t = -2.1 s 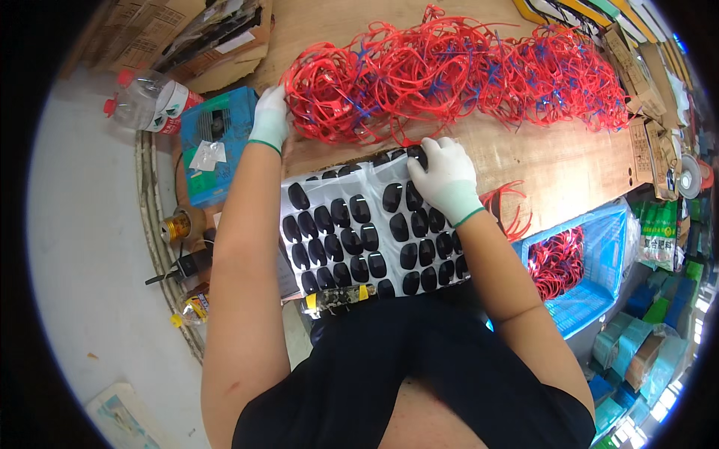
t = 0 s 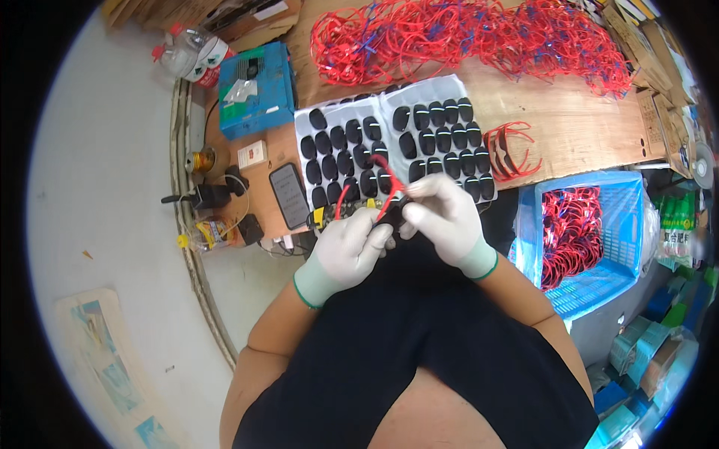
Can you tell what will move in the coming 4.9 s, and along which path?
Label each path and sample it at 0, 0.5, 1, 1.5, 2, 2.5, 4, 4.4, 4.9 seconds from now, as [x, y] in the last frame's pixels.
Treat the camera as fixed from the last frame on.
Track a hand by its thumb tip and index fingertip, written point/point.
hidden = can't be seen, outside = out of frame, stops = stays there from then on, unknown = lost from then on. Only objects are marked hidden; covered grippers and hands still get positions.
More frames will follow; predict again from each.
red and blue sunglasses frame: [384, 202] [371, 235] [393, 208] [391, 221] [394, 211] [410, 218] stops
dark sunglass lens: [397, 210] [383, 234] [404, 209] [403, 226] [402, 217] [414, 222] hidden hidden hidden
dark sunglass lens: [317, 118] [317, 118] [317, 118] [317, 118] [317, 118] [317, 118] [394, 227] [402, 218] [401, 222]
left hand: [383, 228]/[388, 223] [369, 258]/[378, 250] [391, 230]/[395, 218] [382, 235]/[391, 236] [388, 239]/[395, 206] [388, 242]/[402, 213] [373, 215]/[390, 213] [379, 205]/[396, 206] [380, 206]/[392, 210]
right hand: [409, 211]/[405, 195] [393, 223]/[388, 239] [413, 194]/[411, 211] [413, 220]/[401, 228] [401, 233]/[399, 238] [413, 233]/[413, 182] [411, 241]/[402, 246] [414, 230]/[404, 232] [412, 233]/[410, 226]

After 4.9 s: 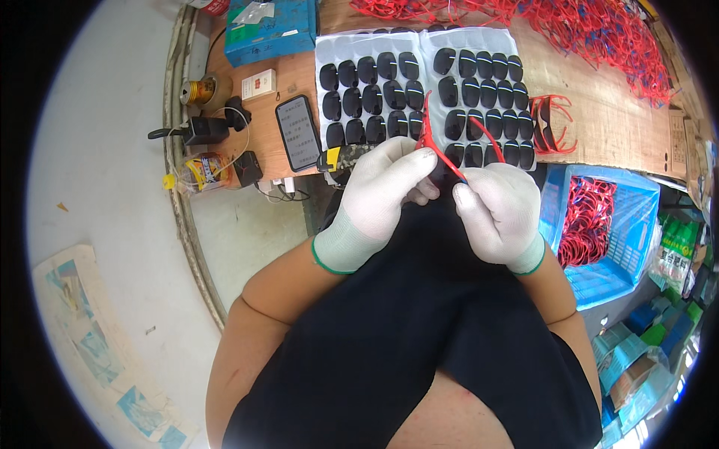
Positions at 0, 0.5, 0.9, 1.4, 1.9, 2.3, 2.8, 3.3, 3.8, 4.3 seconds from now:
red and blue sunglasses frame: [455, 171] [459, 187] [452, 162] [463, 168] [463, 189] [499, 150] [481, 189] [480, 173] [546, 114] [547, 119]
dark sunglass lens: [443, 175] [444, 194] [429, 158] [441, 159] [439, 187] [478, 149] [468, 186] [466, 171] hidden hidden
left hand: [425, 150]/[433, 158] [424, 191]/[426, 191] [428, 181]/[433, 172] [434, 176]/[434, 183] [431, 200]/[431, 209] [464, 158]/[475, 156] [453, 182]/[459, 186] [458, 172]/[476, 158] [434, 162]/[449, 155] outside
right hand: [459, 190]/[458, 181] [457, 214]/[459, 214] [445, 186]/[443, 193] [449, 189]/[453, 187] [455, 214]/[466, 209] [488, 175]/[508, 172] [459, 197]/[485, 205] [480, 201]/[482, 197] [551, 122]/[551, 118] [553, 125]/[554, 117]

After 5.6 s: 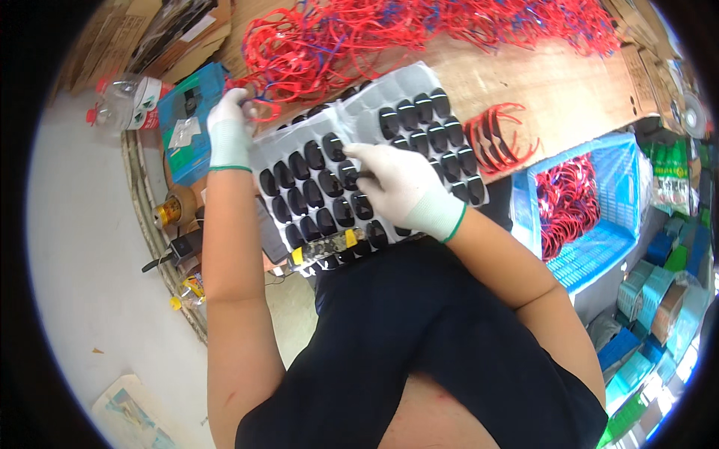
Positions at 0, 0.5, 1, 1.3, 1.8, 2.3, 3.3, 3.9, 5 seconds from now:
red and blue sunglasses frame: [252, 99] [282, 203] [392, 255] [380, 265] [391, 278] [384, 258] [402, 255] [421, 220] [410, 253]
dark sunglass lens: hidden [460, 222] [406, 257] [393, 265] [398, 292] [391, 268] [402, 267] [424, 255] hidden
dark sunglass lens: [267, 182] [267, 182] [267, 182] [267, 182] [267, 182] [267, 182] [267, 182] [267, 177] [390, 262]
left hand: [242, 89]/[243, 92] [295, 206]/[293, 193] [394, 274]/[395, 254] [384, 286]/[391, 273] [388, 307]/[390, 298] [383, 284]/[384, 279] [394, 287]/[399, 258] [261, 168]/[257, 176] [373, 250]/[382, 245]
right hand: [367, 178]/[356, 158] [458, 235]/[451, 218] [407, 266]/[399, 246] [404, 258]/[395, 242] [418, 280]/[400, 282] [405, 261]/[396, 267] [411, 270]/[414, 225] [429, 269]/[414, 210] [409, 274]/[401, 270]

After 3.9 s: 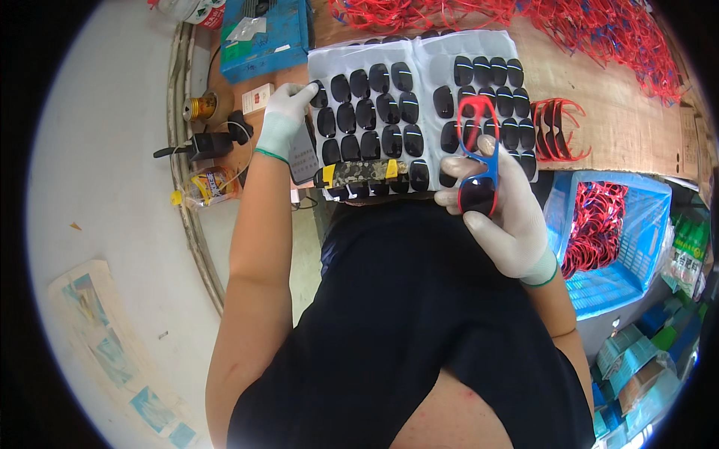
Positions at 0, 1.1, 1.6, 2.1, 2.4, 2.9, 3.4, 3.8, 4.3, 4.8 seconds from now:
red and blue sunglasses frame: [481, 161] [459, 193] [457, 197] [457, 179] [454, 193] [572, 122] [561, 124] stops
red and blue sunglasses frame: hidden hidden hidden hidden hidden hidden [343, 19] outside [426, 139] [458, 187]
dark sunglass lens: [318, 94] [444, 187] [445, 196] [434, 167] [428, 181] hidden hidden hidden hidden hidden
dark sunglass lens: [516, 72] [516, 72] [516, 72] [516, 72] [516, 72] [516, 72] [516, 72] [527, 74] [482, 166] [472, 194]
left hand: [315, 85]/[307, 94] [427, 171]/[434, 175] [425, 183]/[433, 188] [430, 188]/[426, 189] [429, 200]/[436, 183] [394, 128]/[404, 121] [342, 10]/[339, 11] [276, 6]/[278, 1] [428, 160]/[436, 144] [456, 213]/[465, 196]
right hand: [476, 214]/[479, 143] [457, 211]/[448, 205] [453, 219]/[449, 209] [447, 201]/[448, 197] [443, 210]/[453, 210] [571, 127]/[571, 126] [562, 123]/[564, 119] [526, 78]/[530, 82] [472, 183]/[486, 150] [490, 174]/[467, 173]

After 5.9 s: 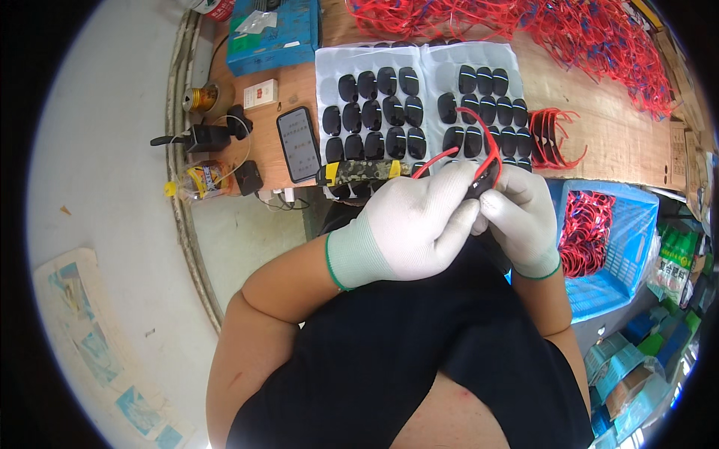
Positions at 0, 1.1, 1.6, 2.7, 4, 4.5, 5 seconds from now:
red and blue sunglasses frame: [477, 176] [489, 138] [498, 171] [456, 169] [486, 167] [497, 184] [556, 133]
dark sunglass lens: [483, 185] [492, 172] [498, 202] hidden hidden hidden hidden
dark sunglass lens: [347, 88] [340, 88] [383, 124] [442, 174] [457, 152] [473, 179] hidden
left hand: [465, 208]/[481, 165] [352, 96]/[326, 78] [387, 128]/[382, 123] [434, 148]/[440, 157] [456, 168]/[458, 174] [467, 203]/[474, 191] [414, 158]/[422, 156]
right hand: [480, 197]/[477, 205] [488, 201]/[479, 170] [487, 210]/[489, 164] [455, 193]/[454, 189] [467, 184]/[473, 186] [477, 209]/[477, 205] [559, 136]/[560, 137]

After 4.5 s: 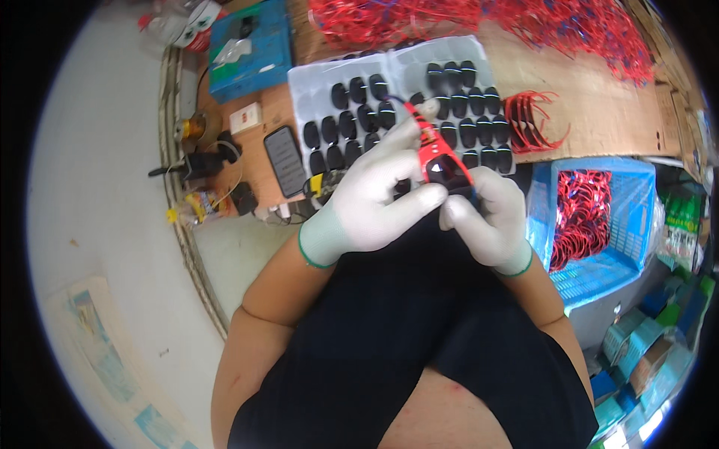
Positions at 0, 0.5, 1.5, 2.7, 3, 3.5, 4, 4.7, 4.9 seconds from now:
red and blue sunglasses frame: [462, 174] [537, 115] hidden [529, 118] stops
red and blue sunglasses frame: hidden hidden hidden [411, 178] [412, 178] [415, 181] [431, 209] [412, 187] [433, 180]
dark sunglass lens: [467, 73] [467, 73] [467, 74] [425, 177] [427, 178] [425, 185] [436, 204] [429, 184] [434, 188]
left hand: [435, 196]/[442, 184] [386, 161]/[394, 158] outside [411, 196]/[421, 191] [413, 197]/[421, 190] [408, 201]/[415, 198] [411, 221]/[407, 225] [416, 205]/[429, 179] [425, 213]/[438, 180]
right hand: [448, 201]/[448, 197] [540, 118]/[541, 119] [471, 82]/[474, 64] [447, 155]/[444, 134] [457, 151]/[428, 157] [444, 167]/[428, 179] [454, 188]/[438, 197] [447, 198]/[434, 191] [446, 200]/[435, 202]

